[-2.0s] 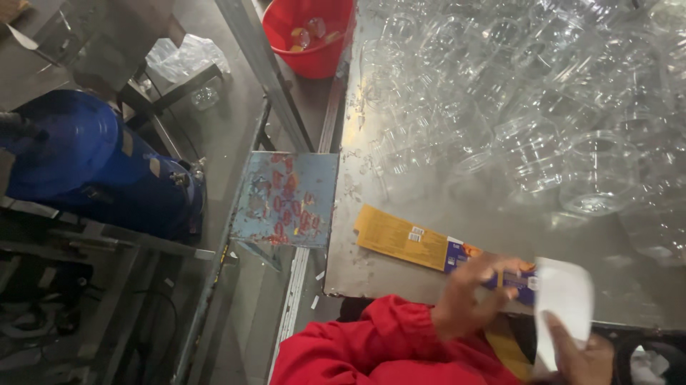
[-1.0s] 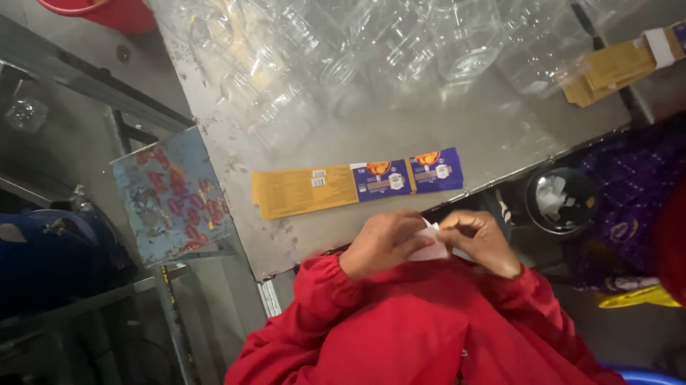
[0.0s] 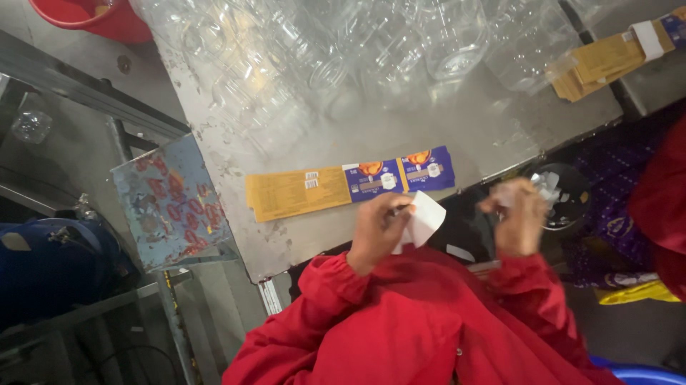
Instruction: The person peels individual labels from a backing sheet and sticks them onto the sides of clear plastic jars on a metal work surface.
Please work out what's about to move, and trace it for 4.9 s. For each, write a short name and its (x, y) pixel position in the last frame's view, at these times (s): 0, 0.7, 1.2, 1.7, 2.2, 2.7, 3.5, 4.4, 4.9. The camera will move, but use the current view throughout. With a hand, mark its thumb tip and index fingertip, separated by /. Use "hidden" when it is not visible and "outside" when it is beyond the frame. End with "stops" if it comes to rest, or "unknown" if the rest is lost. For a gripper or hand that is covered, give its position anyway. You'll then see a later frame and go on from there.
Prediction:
purple and yellow cracker label: (421, 220) (446, 220) (510, 205) (520, 207) (426, 268) (450, 231) (454, 213) (461, 251) (507, 153)
clear plastic jar: (273, 118) (273, 118) (273, 118) (373, 199) (400, 249) (455, 230) (450, 207) (445, 234) (533, 137)
left hand: (410, 209)/(411, 203) (402, 192)/(404, 169) (267, 110)/(218, 53) (375, 203)/(361, 152) (390, 262)/(414, 223) (418, 235)/(433, 185) (431, 208)/(428, 171) (465, 267)/(459, 229) (419, 207)/(409, 165)
right hand: (511, 190)/(503, 198) (469, 209)/(462, 206) (535, 200)/(531, 196) (545, 204)/(543, 198) (440, 248)/(443, 245) (487, 223)/(488, 223) (444, 260)/(443, 255) (461, 258)/(453, 179) (494, 157)/(587, 114)

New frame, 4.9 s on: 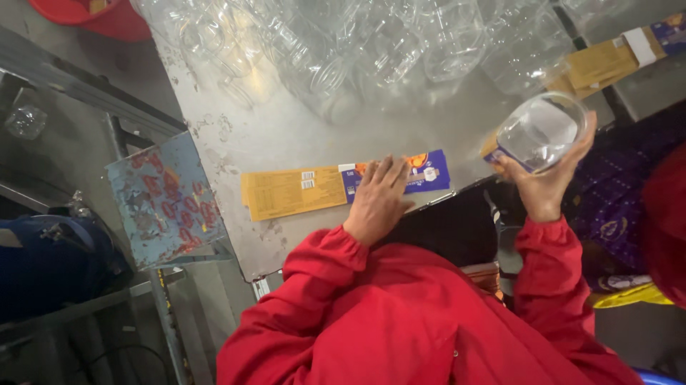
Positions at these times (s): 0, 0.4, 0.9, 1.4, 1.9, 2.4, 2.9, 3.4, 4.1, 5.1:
purple and yellow cracker label: (509, 152) (486, 257) (470, 244) (470, 246) (467, 244) (468, 244) (467, 245) (466, 245) (471, 247) (459, 246)
clear plastic jar: (536, 136) (469, 233) (452, 243) (451, 246) (449, 244) (449, 246) (448, 247) (447, 247) (453, 249) (445, 248)
purple and yellow cracker label: (345, 185) (332, 193) stops
left hand: (420, 204)/(411, 162) (453, 258)/(452, 228) (443, 265)/(441, 224) (444, 275)/(439, 224) (442, 269)/(433, 221) (442, 271)/(433, 217) (444, 276)/(435, 226) (444, 276)/(434, 226) (441, 269)/(434, 218) (437, 267)/(427, 220)
right hand: (496, 155)/(591, 114) (487, 259)/(465, 187) (475, 274)/(482, 244) (477, 272)/(489, 259) (485, 266)/(488, 254) (482, 268)/(492, 248) (480, 266)/(484, 262) (473, 267)/(475, 258) (473, 270)/(505, 239) (465, 267)/(466, 258)

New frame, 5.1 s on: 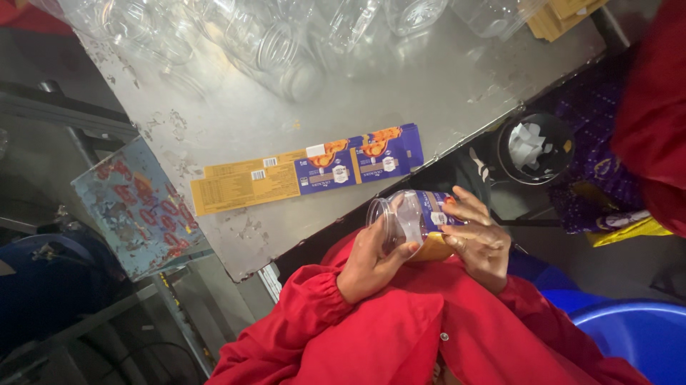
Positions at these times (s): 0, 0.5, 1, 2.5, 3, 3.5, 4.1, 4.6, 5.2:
purple and yellow cracker label: (435, 219) (436, 218) (431, 212) (475, 279) (484, 298) (488, 297) (510, 252) (439, 271) (423, 268)
clear plastic jar: (422, 222) (424, 224) (423, 223) (388, 270) (389, 273) (390, 271) (398, 251) stops
left hand: (414, 246)/(400, 197) (414, 243)/(406, 203) (405, 233)/(399, 197) (410, 207)/(394, 221) (417, 215)/(401, 229) (415, 212)/(398, 229) (387, 209)/(392, 216) (370, 256)/(405, 224) (374, 256)/(406, 222)
right hand: (445, 240)/(445, 231) (448, 240)/(448, 234) (445, 263)/(446, 253) (475, 272)/(477, 269) (499, 295)/(497, 280) (509, 300)/(502, 285) (526, 238)/(519, 229) (432, 248)/(442, 253) (419, 248)/(432, 253)

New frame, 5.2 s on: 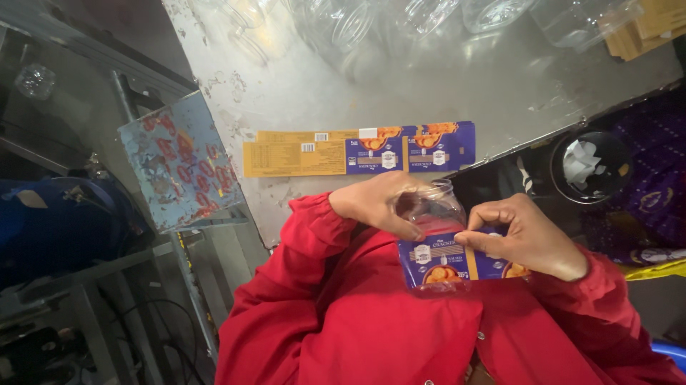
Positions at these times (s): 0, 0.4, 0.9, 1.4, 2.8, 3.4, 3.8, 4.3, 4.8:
purple and yellow cracker label: (463, 259) (463, 221) (512, 180) (498, 155) (498, 172) (468, 258) (526, 79) (535, 81) (535, 81)
clear plastic jar: (437, 240) (467, 215) (514, 177) (499, 151) (499, 171) (482, 235) (584, 52) stops
purple and yellow cracker label: (346, 157) (346, 157) (346, 157) (346, 157) (346, 157) (346, 157) (345, 147) (344, 151) (366, 144)
left hand: (416, 238)/(454, 211) (421, 208)/(445, 152) (474, 181)/(478, 122) (469, 175)/(447, 112) (478, 187)/(464, 143) (488, 208)/(491, 184) (436, 164)/(436, 130) (420, 169)/(427, 154) (412, 155)/(423, 132)
right hand: (461, 240)/(472, 247) (533, 237)/(542, 203) (527, 200)/(540, 177) (468, 227)/(453, 213) (497, 185)/(538, 145) (493, 234)/(486, 178) (541, 80)/(645, 32) (513, 153)/(515, 145) (491, 154)/(494, 149)

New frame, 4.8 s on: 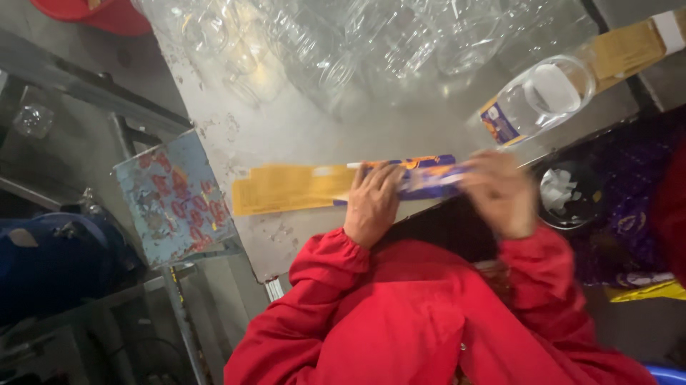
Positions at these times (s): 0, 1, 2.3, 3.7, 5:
purple and yellow cracker label: (348, 184) (384, 189) (425, 232) (431, 238) (446, 225)
left hand: (393, 190)/(401, 169) (429, 221)/(436, 213) (448, 240)/(455, 215) (427, 221)/(427, 217) (433, 222)/(437, 213)
right hand: (465, 185)/(467, 181) (496, 190)/(478, 195) (442, 241)/(439, 227) (436, 224)/(442, 216) (488, 192)/(482, 195)

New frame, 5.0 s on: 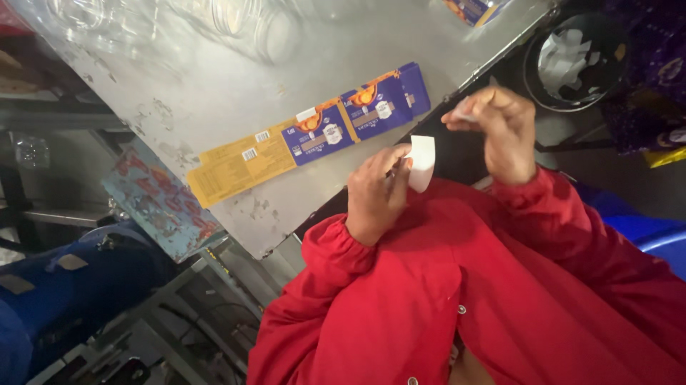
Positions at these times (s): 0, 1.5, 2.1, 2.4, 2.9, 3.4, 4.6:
purple and yellow cracker label: (419, 164) (459, 118) (627, 95) (505, 185) (431, 196) (457, 160) (452, 126)
clear plastic jar: (252, 21) (252, 21) (320, 116) (412, 181) (414, 178) (454, 154) (443, 131)
left hand: (407, 162)/(409, 150) (366, 105)/(329, 67) (257, 124)/(281, 128) (403, 197)/(413, 157) (391, 195)/(413, 139) (408, 178)/(407, 106) (420, 177)/(387, 96)
right hand: (463, 110)/(457, 114) (496, 127)/(489, 124) (606, 112)/(606, 109) (508, 160)/(503, 154) (496, 179)/(504, 148) (505, 123)/(504, 110) (451, 194)/(468, 182)

